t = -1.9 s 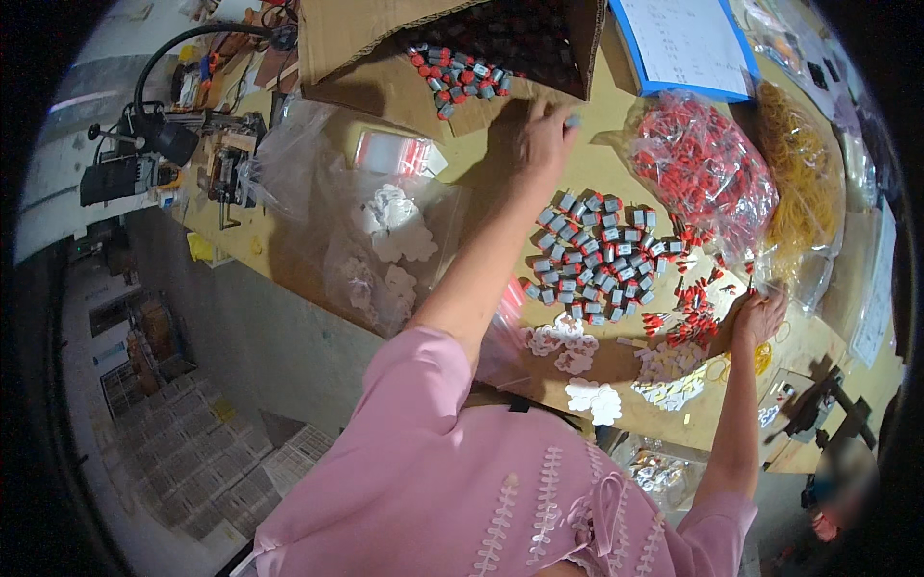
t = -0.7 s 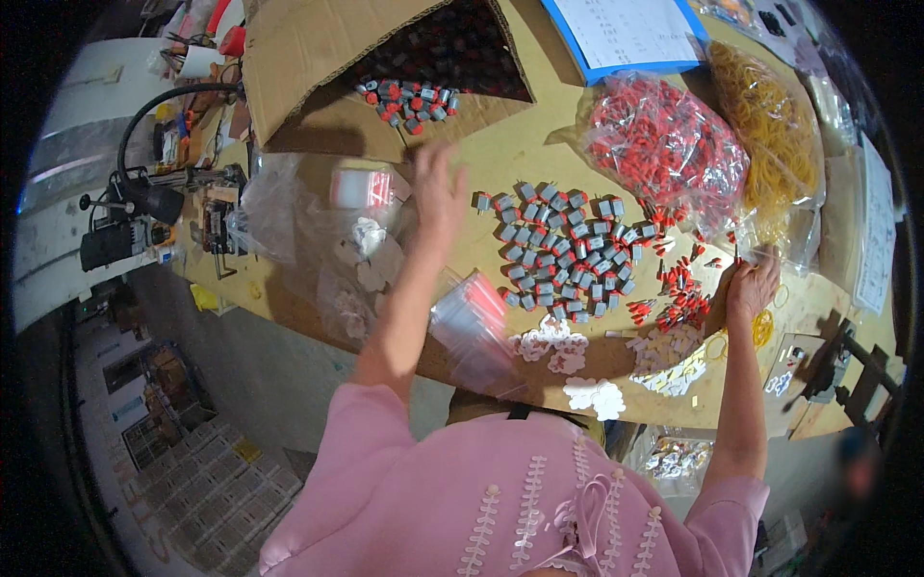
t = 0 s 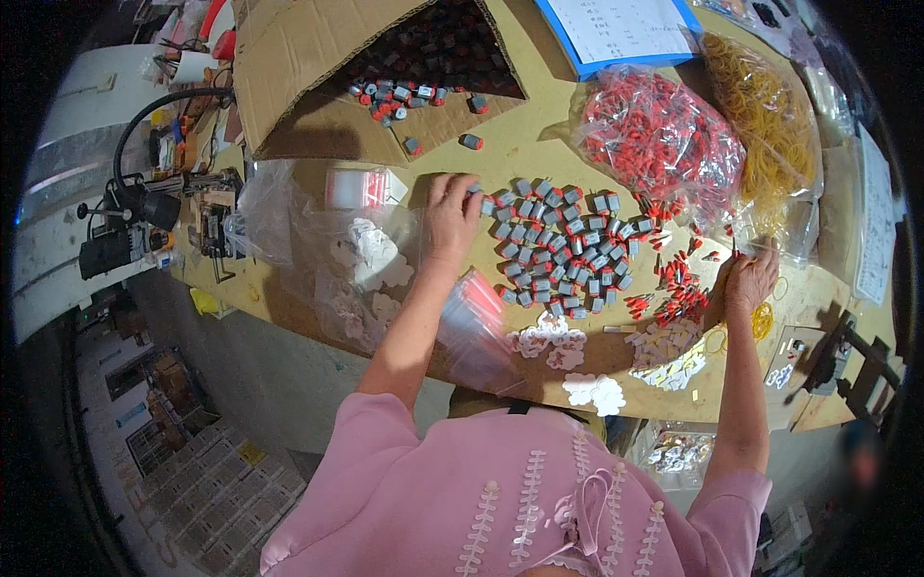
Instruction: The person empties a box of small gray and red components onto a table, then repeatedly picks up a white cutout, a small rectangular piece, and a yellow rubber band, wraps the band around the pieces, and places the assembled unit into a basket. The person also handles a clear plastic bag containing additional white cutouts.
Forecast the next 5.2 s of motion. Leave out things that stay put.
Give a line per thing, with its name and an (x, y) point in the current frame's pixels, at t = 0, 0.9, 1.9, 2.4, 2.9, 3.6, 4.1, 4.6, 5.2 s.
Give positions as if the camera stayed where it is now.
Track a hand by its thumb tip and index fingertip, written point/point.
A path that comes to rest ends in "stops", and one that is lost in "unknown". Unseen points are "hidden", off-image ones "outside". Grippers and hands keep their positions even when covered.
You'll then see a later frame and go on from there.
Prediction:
handful of gray and red components: hidden (420, 95) (446, 103) (457, 135) (471, 138) (455, 146) hidden hidden hidden
left hand: (476, 192)/(470, 175) (441, 138)/(424, 116) (481, 123)/(473, 96) (436, 167)/(430, 140) (529, 148)/(520, 124) (469, 151)/(447, 141) (494, 145)/(483, 123) (472, 121)/(459, 101) (420, 139)/(411, 117)

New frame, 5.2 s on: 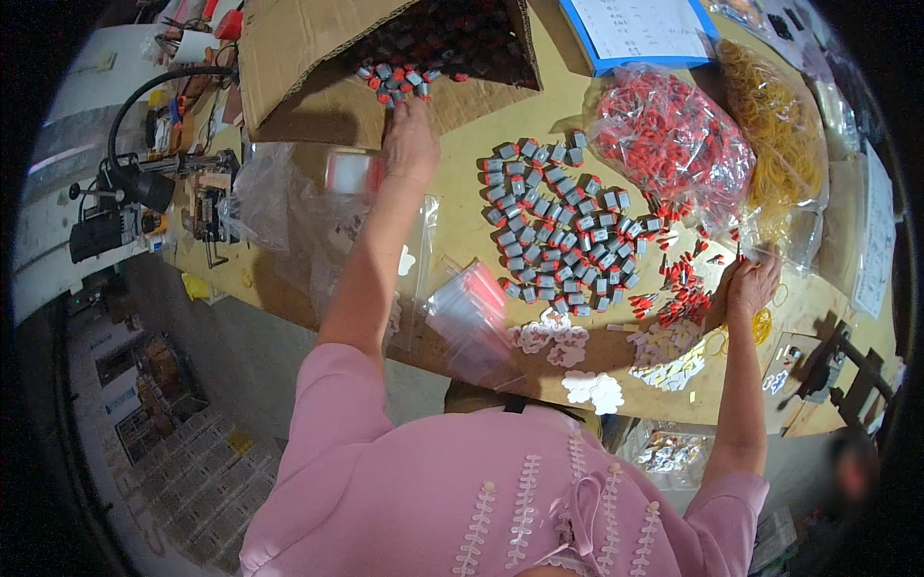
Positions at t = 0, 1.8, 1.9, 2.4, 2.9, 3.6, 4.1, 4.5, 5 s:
brown cardboard box: (381, 53) (381, 53) (381, 53) (381, 53) (381, 53) (381, 53) (381, 53) outside outside
small gray and red component: hidden hidden hidden hidden hidden (482, 118) (464, 185) stops
left hand: (428, 125)/(420, 102) (542, 128)/(540, 111) (522, 108)/(516, 92) (516, 146)/(514, 127) (502, 149)/(500, 126) (488, 124)/(480, 108) (398, 92)/(397, 55) (300, 59)/(330, 46) (369, 101)/(391, 95)

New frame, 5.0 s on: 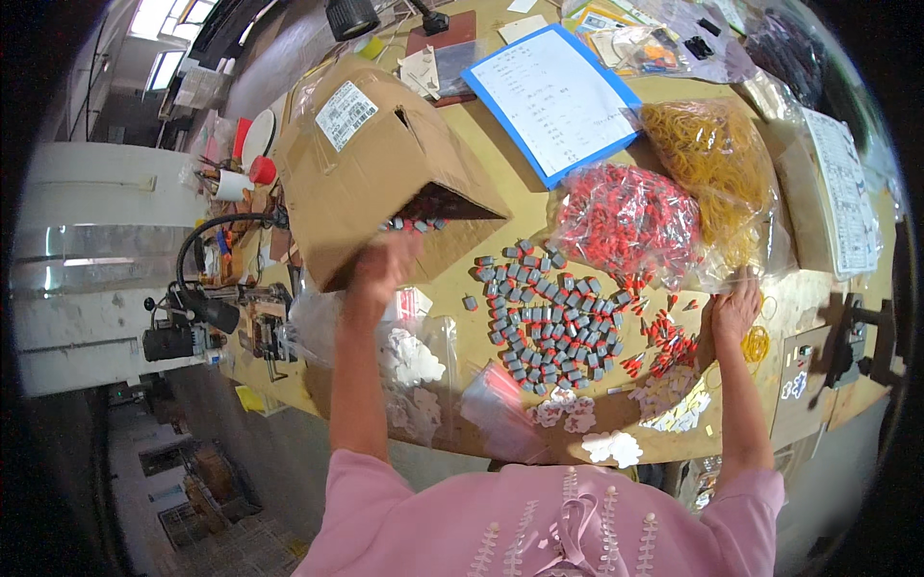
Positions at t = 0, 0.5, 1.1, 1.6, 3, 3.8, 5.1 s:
brown cardboard box: (378, 170) (408, 162) (449, 153) (446, 143) (371, 170) stops
left hand: (388, 254)/(402, 245) (435, 258)/(425, 255) (442, 258)/(434, 260) (436, 255)/(434, 256) (304, 198)/(326, 213) (439, 357)/(437, 340) (521, 444)/(525, 428)
right hand: (729, 288)/(744, 264) (751, 272)/(762, 254) (533, 232)/(545, 201) (503, 202)/(523, 205) (513, 230)/(510, 222) (550, 485)/(547, 475) (628, 481)/(626, 463)

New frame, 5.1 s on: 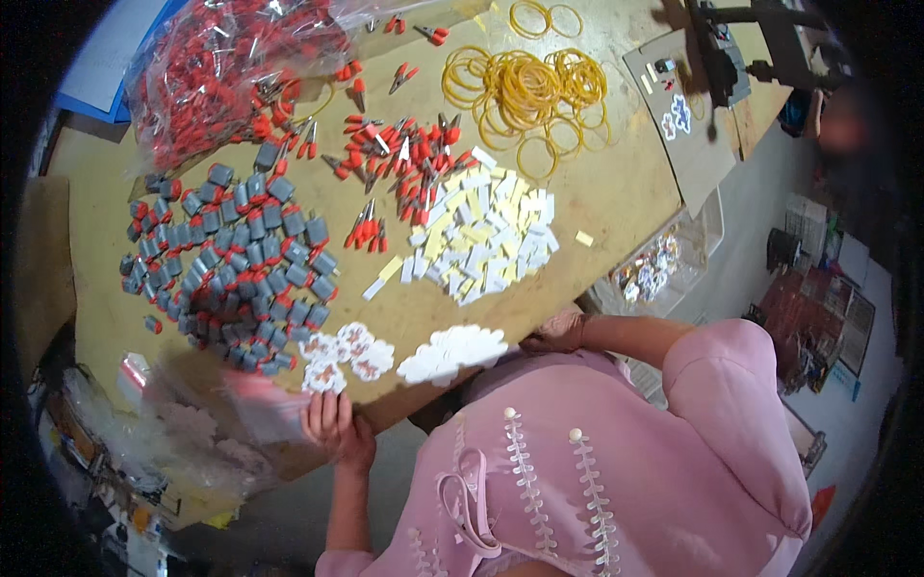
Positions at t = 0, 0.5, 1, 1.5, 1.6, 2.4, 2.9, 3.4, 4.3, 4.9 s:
large clear plastic bag of white cutouts: (180, 440) (180, 440) (180, 440) (180, 440) (180, 440) (180, 440) (180, 440) (180, 440) (197, 431) (209, 452)
left hand: (357, 414)/(344, 393) (333, 405)/(323, 390) (467, 321)/(468, 294) (455, 285)/(434, 267) (456, 283)/(433, 266) (460, 280)/(438, 263) (446, 290)/(419, 276) (390, 374)/(389, 374) (215, 409)/(215, 409) (211, 402)/(209, 398)
right hand: (528, 348)/(509, 329) (546, 293)/(533, 280) (540, 295)/(531, 285) (549, 300)/(545, 297) (551, 305)/(546, 304) (558, 308)/(552, 309) (557, 311)/(554, 312) (579, 308)/(573, 320) (576, 261)/(567, 268) (271, 422)/(257, 423)

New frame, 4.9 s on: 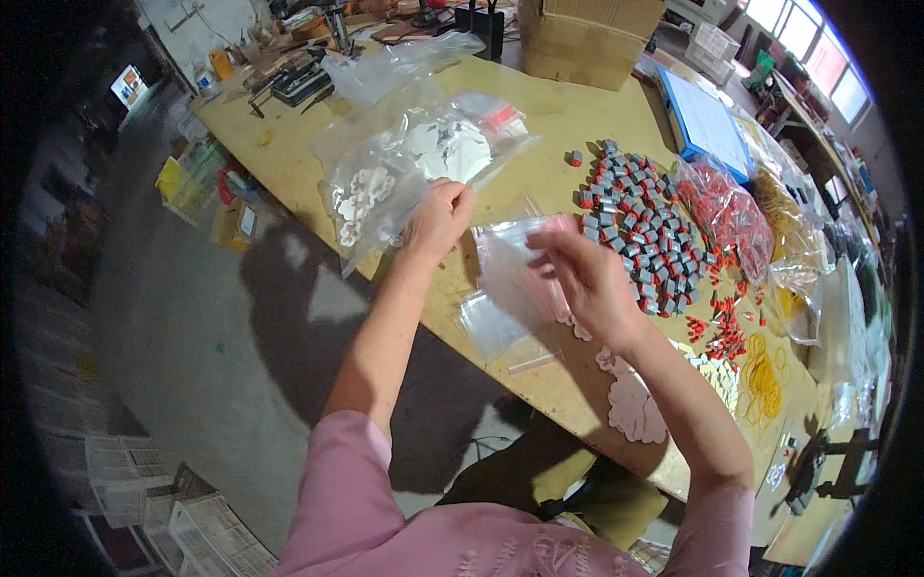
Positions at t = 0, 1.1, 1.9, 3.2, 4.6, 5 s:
large clear plastic bag of white cutouts: (404, 170) (411, 166) (409, 167) (399, 172) (440, 176) (440, 176)
small clear zip bag: (528, 356) (528, 356) (528, 356) (528, 356) (528, 356) (511, 333)
handful of white cutouts: hidden hidden hidden (458, 138) (646, 411) (658, 386)
left hand: (467, 194)/(462, 194) (470, 191)/(469, 195) (467, 189)/(464, 189) (451, 172)/(445, 169) (501, 343)/(513, 321) (495, 321)/(496, 307)
right hand: (550, 257)/(534, 241) (486, 176)/(485, 185) (485, 183)/(484, 189) (465, 164)/(474, 149) (601, 504)/(616, 485) (601, 447)/(628, 414)

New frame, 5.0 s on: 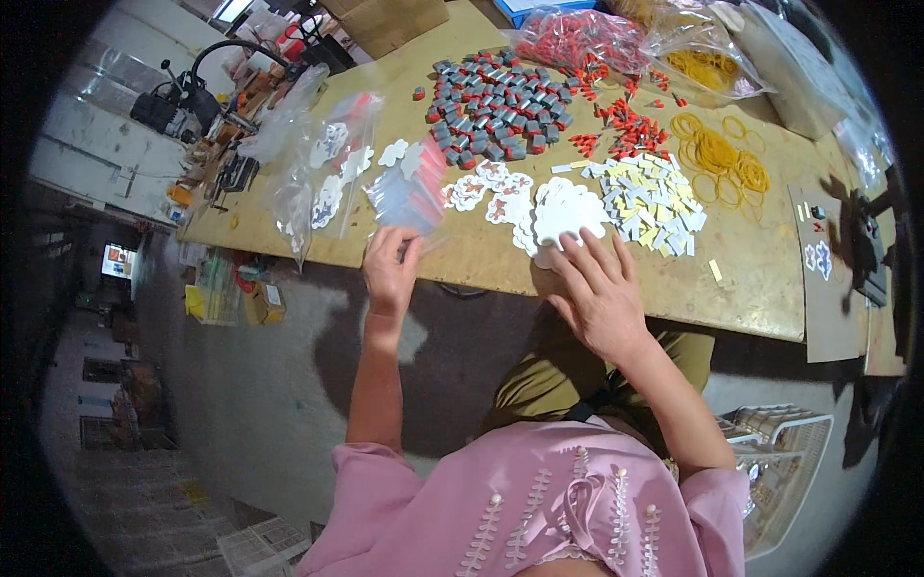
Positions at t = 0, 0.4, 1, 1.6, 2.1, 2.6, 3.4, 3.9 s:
small clear zip bag: (429, 242) (512, 278) (584, 348) (625, 346) (621, 357) (597, 367) (606, 344) (591, 346)
white cutout with purple print: hidden hidden hidden hidden hidden hidden (562, 209) (595, 318)
left hand: (416, 241)/(410, 231) (487, 284)/(485, 285) (561, 338)/(565, 324) (603, 334)/(605, 333) (595, 380)/(592, 375) (558, 277)/(559, 262) (526, 224)/(530, 215) (572, 323)/(567, 311)
right hand: (556, 300)/(558, 255) (567, 329)/(562, 320) (588, 359)/(588, 370) (619, 362)/(625, 370) (625, 377)/(633, 365) (612, 398)/(604, 382) (620, 372)/(614, 354) (609, 354)/(600, 340)

